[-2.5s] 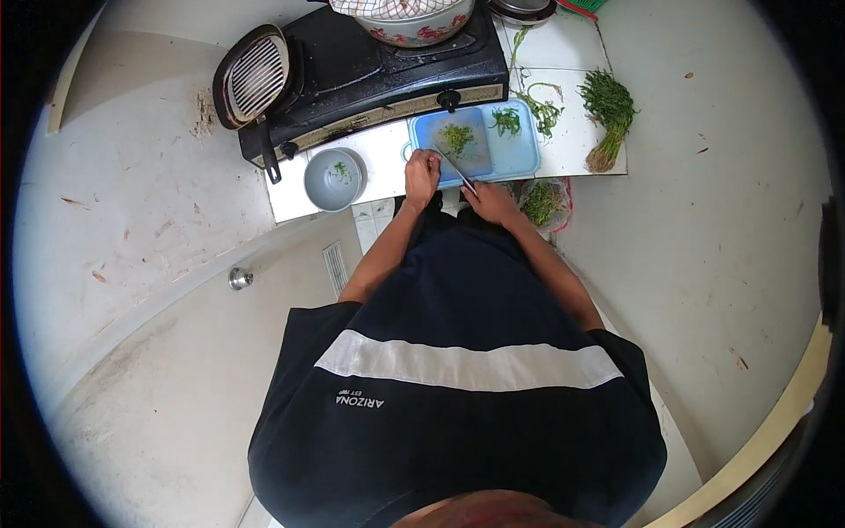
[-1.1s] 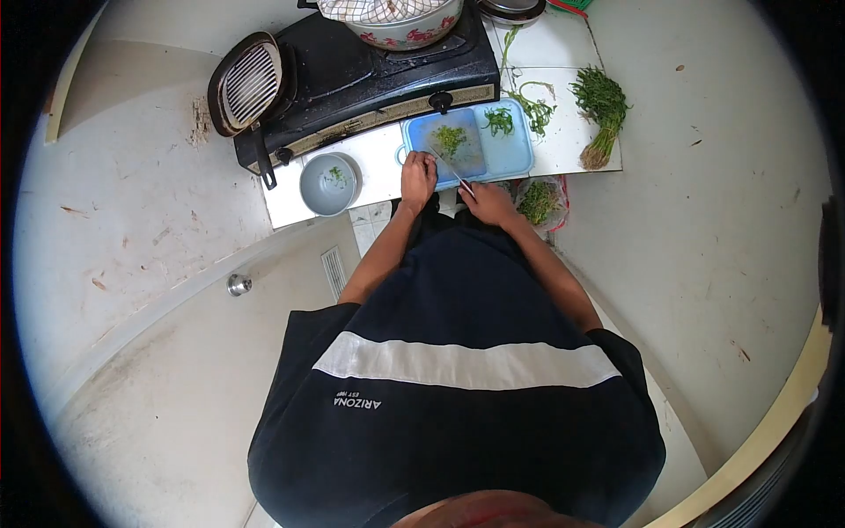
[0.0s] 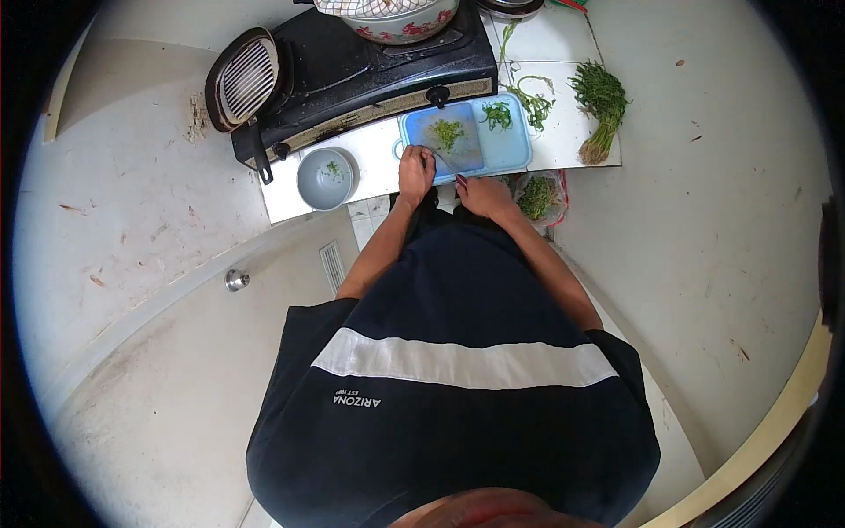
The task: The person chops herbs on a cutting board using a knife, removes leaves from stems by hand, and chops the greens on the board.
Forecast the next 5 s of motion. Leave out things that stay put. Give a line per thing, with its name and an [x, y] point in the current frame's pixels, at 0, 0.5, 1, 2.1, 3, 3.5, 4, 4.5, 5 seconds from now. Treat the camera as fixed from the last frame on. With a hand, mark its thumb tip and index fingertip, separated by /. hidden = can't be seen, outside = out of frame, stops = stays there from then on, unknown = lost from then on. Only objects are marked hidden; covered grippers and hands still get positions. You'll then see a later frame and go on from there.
red-handled kitchen knife: [449, 166] [454, 169] [446, 164] [451, 163] [430, 156] stops
right hand: [458, 188]/[472, 193] [461, 191]/[476, 197] [452, 182]/[466, 188] [459, 183]/[467, 181] [439, 171]/[444, 166] stops

